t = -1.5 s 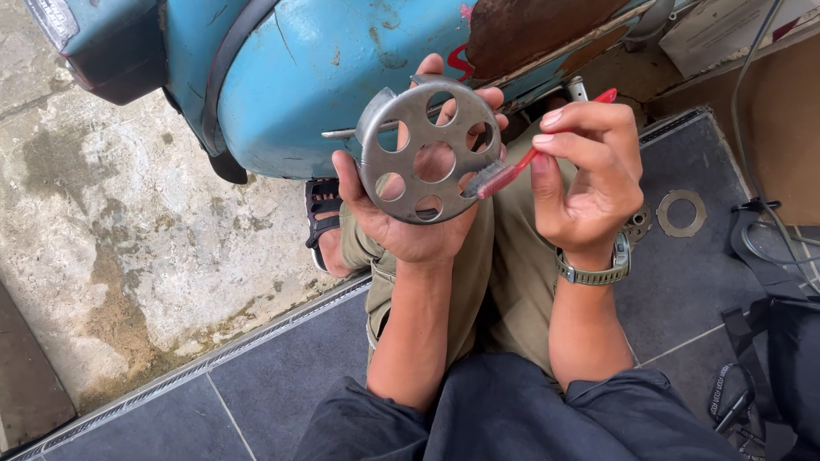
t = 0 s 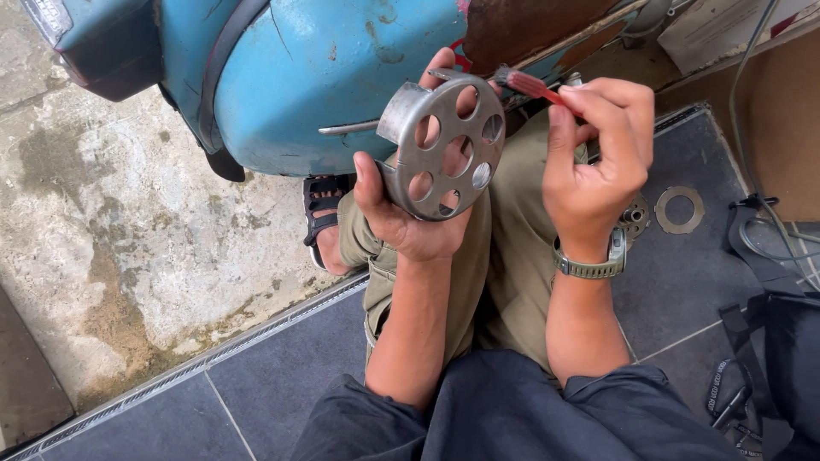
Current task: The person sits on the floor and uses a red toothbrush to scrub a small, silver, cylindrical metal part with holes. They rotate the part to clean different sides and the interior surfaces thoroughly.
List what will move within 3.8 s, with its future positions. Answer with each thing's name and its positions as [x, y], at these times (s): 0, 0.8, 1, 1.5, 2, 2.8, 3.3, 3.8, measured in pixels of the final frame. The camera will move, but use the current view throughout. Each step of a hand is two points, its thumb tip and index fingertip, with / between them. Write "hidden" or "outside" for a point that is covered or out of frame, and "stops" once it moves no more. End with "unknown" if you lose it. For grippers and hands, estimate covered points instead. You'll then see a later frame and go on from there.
silver perforated metal clutch basket: [443, 146] [447, 148] [446, 147] [439, 144] [447, 144] [472, 153] [473, 151] [479, 152]
red toothbrush: [557, 99] [556, 120] [558, 104] [558, 117] [516, 137] [560, 108] [572, 112] [587, 108]
left hand: [360, 156]/[440, 64] [361, 160]/[442, 68] [363, 156]/[444, 70] [350, 147]/[432, 61] [361, 154]/[443, 67] [403, 154]/[480, 75] [402, 150]/[481, 75] [406, 148]/[489, 83]
right hand: [553, 107]/[561, 96] [550, 118]/[560, 106] [546, 109]/[557, 100] [548, 118]/[556, 104] [525, 130]/[533, 117] [554, 117]/[561, 102] [558, 117]/[565, 103] [573, 115]/[581, 101]

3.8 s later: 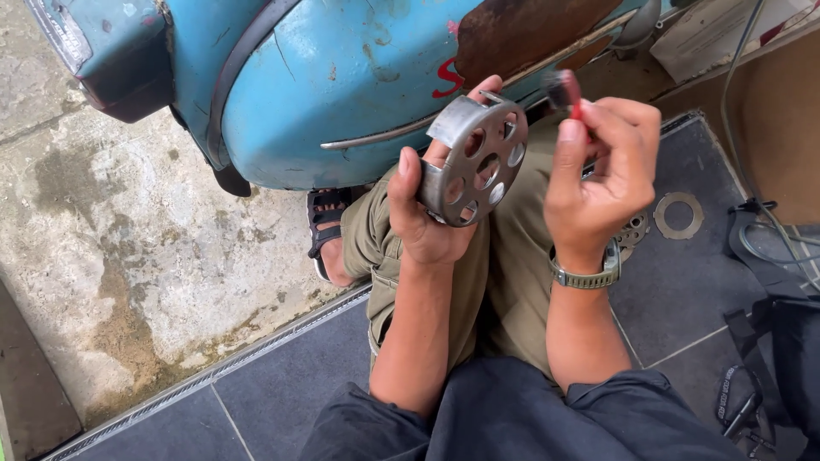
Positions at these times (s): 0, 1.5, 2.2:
silver perforated metal clutch basket: [474, 160] [477, 145] [445, 134]
red toothbrush: [578, 115] [512, 164] [507, 173]
left hand: [402, 157]/[482, 93] [407, 139]/[485, 88] [365, 152]/[439, 76]
right hand: [564, 122]/[572, 108] [518, 152]/[514, 139] [504, 177]/[496, 164]

